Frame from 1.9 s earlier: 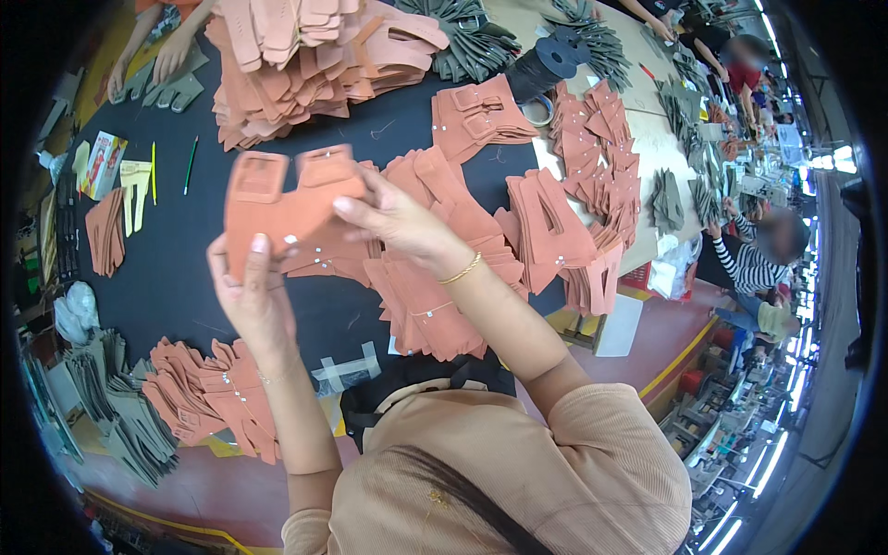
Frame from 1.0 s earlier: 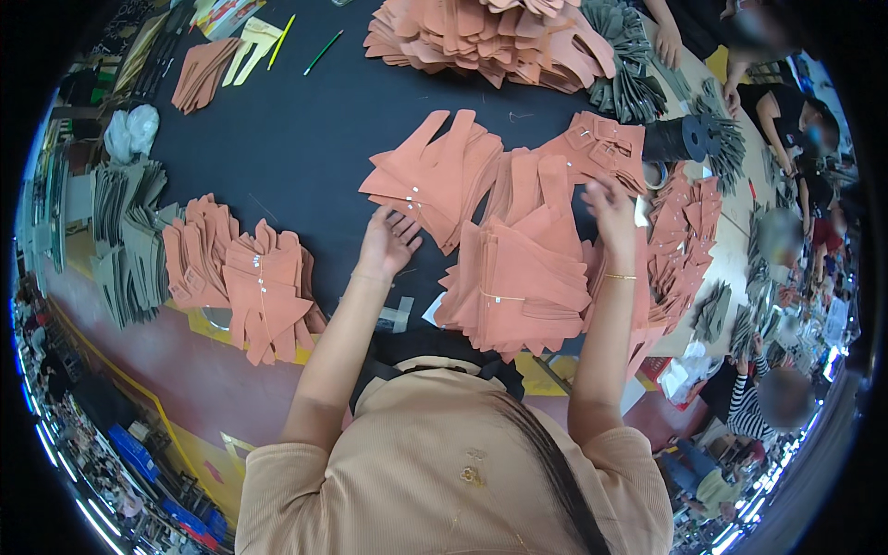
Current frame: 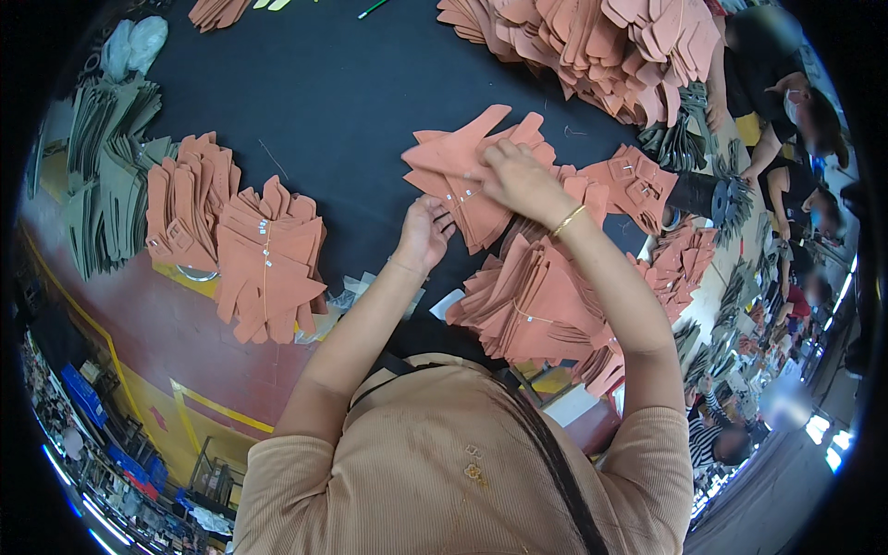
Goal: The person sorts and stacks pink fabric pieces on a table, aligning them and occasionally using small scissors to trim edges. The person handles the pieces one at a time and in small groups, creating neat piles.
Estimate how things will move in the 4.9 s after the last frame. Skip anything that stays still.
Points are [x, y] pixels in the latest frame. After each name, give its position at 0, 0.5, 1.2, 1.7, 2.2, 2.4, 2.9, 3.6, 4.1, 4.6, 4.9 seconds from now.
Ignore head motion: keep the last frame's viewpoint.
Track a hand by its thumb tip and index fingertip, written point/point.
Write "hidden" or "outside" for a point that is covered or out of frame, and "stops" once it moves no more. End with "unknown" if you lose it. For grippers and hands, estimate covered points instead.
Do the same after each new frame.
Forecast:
thin stack of slotted pink pieces: [475, 153] [605, 131] [684, 201] [722, 259] [700, 382] [702, 399] [616, 357] stops
fanned stack of slotted pink pieces: [462, 187] [480, 172] [368, 198] [263, 240] [254, 246] [269, 264] stops
rubber-banded bundle of pink pieces: [544, 305] [544, 305] [544, 305] [544, 305] [544, 305] [544, 305] [544, 305] [553, 317] [531, 330] [532, 333] [537, 357]
left hand: [437, 196]/[444, 196] [479, 188]/[474, 174] [351, 260]/[335, 208] [249, 285]/[248, 263] [230, 277]/[237, 301] [234, 268]/[214, 274] [463, 277]/[435, 238] [521, 324]/[517, 261] [529, 301]/[530, 255] [540, 293]/[532, 281] [540, 304]/[529, 272]
right hand: [481, 181]/[487, 157] [630, 170]/[631, 150] [696, 264]/[693, 231] [720, 319]/[724, 289] [701, 406]/[704, 398] [696, 422]/[701, 421] [596, 372]/[606, 369] [546, 321]/[578, 244] [562, 338]/[574, 295] [567, 347]/[578, 322] [564, 358]/[581, 357]

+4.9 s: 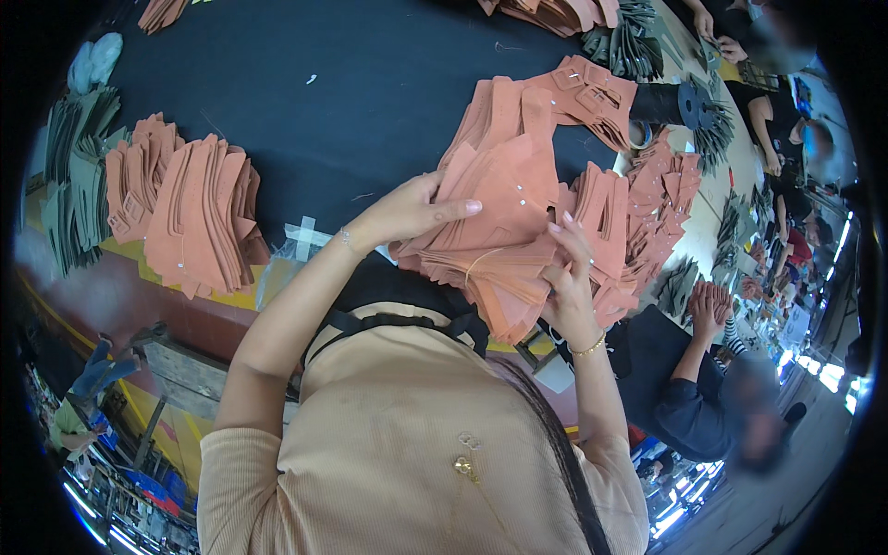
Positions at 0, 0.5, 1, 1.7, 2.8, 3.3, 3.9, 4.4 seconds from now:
rubber-banded bundle of pink pieces: [486, 275] [512, 306] [518, 274] [305, 195] stops
bundle of slotted perforated pink pieces: [497, 197] [491, 196] [492, 211] [492, 211] [470, 262] [429, 229] [433, 250] [423, 267]
left hand: [479, 210]/[471, 186] [476, 206]/[466, 174] [369, 245]/[459, 230] [206, 243]/[167, 219] [419, 268]/[416, 214] [325, 242]/[362, 197] [364, 314]/[431, 232] [386, 314]/[407, 194]
right hand: [526, 279]/[543, 272] [539, 310]/[556, 315] [514, 295]/[542, 255] [315, 209]/[348, 187] [469, 283]/[480, 248] [443, 252]/[456, 203] [471, 270]/[529, 162] [440, 296]/[456, 183]

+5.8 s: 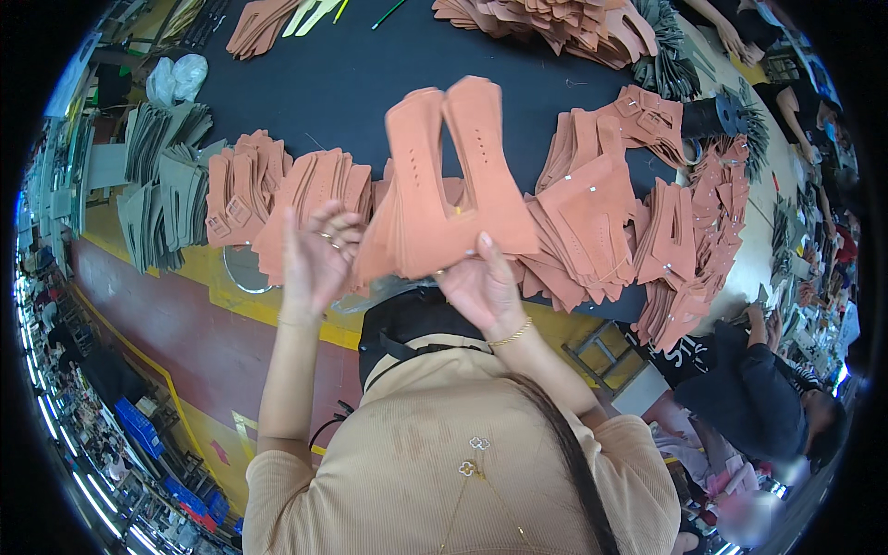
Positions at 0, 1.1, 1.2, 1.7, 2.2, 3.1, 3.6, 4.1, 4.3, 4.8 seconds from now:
bundle of slotted perforated pink pieces: [447, 187] [409, 210] stops
banded pink bundle with printed stamp: [590, 219] [590, 219] [577, 219] [570, 210] [582, 209] [612, 268] [636, 338] [630, 323] [628, 324] [529, 261]
left hand: [288, 209]/[333, 201] [497, 241]/[491, 225] [516, 248]/[513, 250] [539, 247]/[546, 261] [537, 254]/[548, 270] [587, 305]/[590, 250] [590, 351]/[622, 375] [581, 365]/[609, 405] [576, 367]/[600, 409] [517, 300]/[499, 256]
right hand: [486, 236]/[457, 217] [622, 221]/[618, 216] [630, 218]/[626, 216] [588, 281]/[604, 230] [616, 263]/[606, 226] [634, 291]/[629, 228] [692, 279]/[697, 244] [667, 310]/[714, 264] [660, 308]/[706, 257] [548, 290]/[542, 254]

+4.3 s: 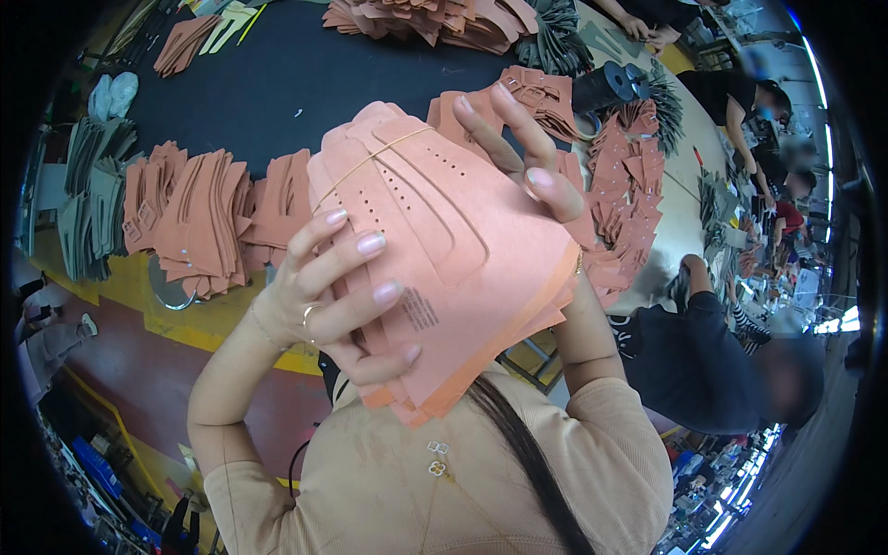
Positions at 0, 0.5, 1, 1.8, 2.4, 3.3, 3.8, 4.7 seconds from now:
banded pink bundle with printed stamp: [441, 253] [384, 233] [292, 200] [290, 210] [290, 210] [290, 210] [290, 210] hidden
rubber-banded perforated pink bundle: [439, 225] [439, 225] [439, 225] [449, 219] [442, 227] [280, 144] [282, 201] [285, 206]
left hand: [406, 319]/[417, 355] [364, 267]/[353, 231] [284, 212]/[273, 184] [390, 256]/[390, 244] [419, 256]/[426, 257] [256, 131]/[269, 116] [283, 215]/[259, 168] [388, 217]/[381, 201]
right hand: [476, 228]/[512, 150] [407, 260]/[405, 229] [293, 209]/[307, 191] [456, 259]/[465, 260] [447, 255]/[462, 246] [335, 188]/[348, 151] [294, 243]/[325, 215] [449, 230]/[466, 224]

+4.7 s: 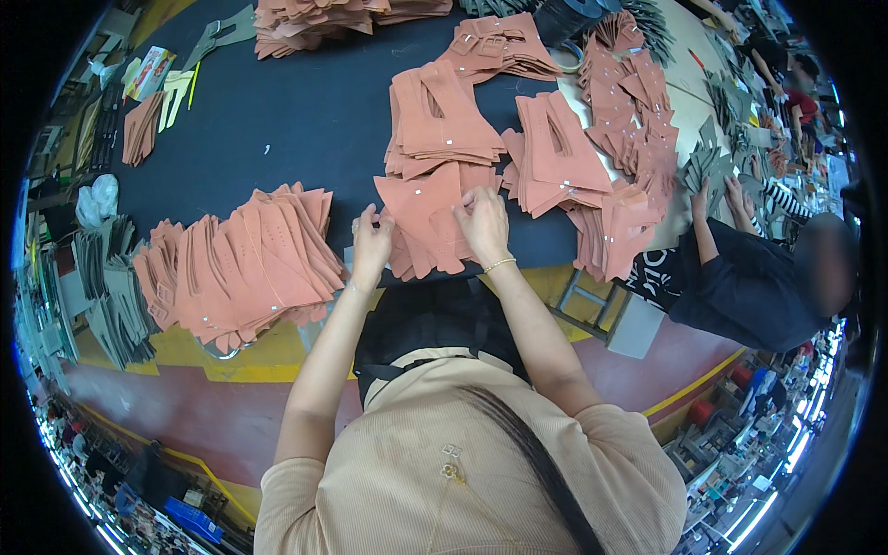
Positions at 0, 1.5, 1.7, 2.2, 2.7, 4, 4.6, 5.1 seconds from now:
loose stack of perforated pink pieces: [433, 215] [445, 231] [442, 217] [435, 222] [435, 223] [375, 142] [311, 295] [264, 327]
left hand: [388, 218]/[377, 204] [433, 216]/[430, 182] [410, 227]/[399, 189] [391, 227]/[377, 217] [394, 228]/[377, 216] [386, 282]/[366, 219] [268, 337]/[295, 287] [258, 385]/[254, 344]
right hand: [453, 212]/[469, 200] [468, 251]/[477, 245] [465, 229]/[494, 214] [457, 236]/[471, 218] [454, 242]/[465, 218] [455, 175]/[426, 158] [347, 253]/[321, 223] [258, 356]/[235, 286]

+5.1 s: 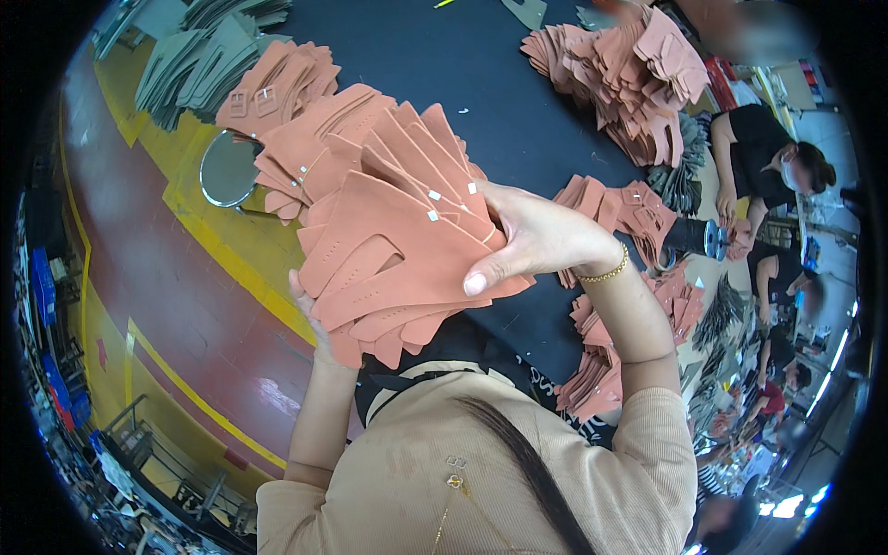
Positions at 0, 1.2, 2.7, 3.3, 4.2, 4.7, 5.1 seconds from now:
loose stack of perforated pink pieces: [402, 250] [394, 181] [409, 191] stops
small stack of slotted pink pieces: [590, 205] [590, 205] [593, 214] [588, 209] [560, 45] [298, 160] [355, 135]
pink stack with white stickers: hidden hidden [547, 247] [556, 227] [167, 192] [174, 329] [254, 188]
left hand: [286, 274]/[324, 237] [322, 221]/[349, 209] [539, 262]/[536, 254] [555, 241]/[558, 238] [143, 316]/[140, 275] [169, 397]/[166, 375] [187, 263]/[195, 220]
right hand: [466, 293]/[435, 199] [443, 176]/[439, 150] [608, 243]/[607, 215] [570, 259]/[603, 232] [609, 149]/[610, 83] [354, 102]/[318, 143] [360, 37]/[327, 46]

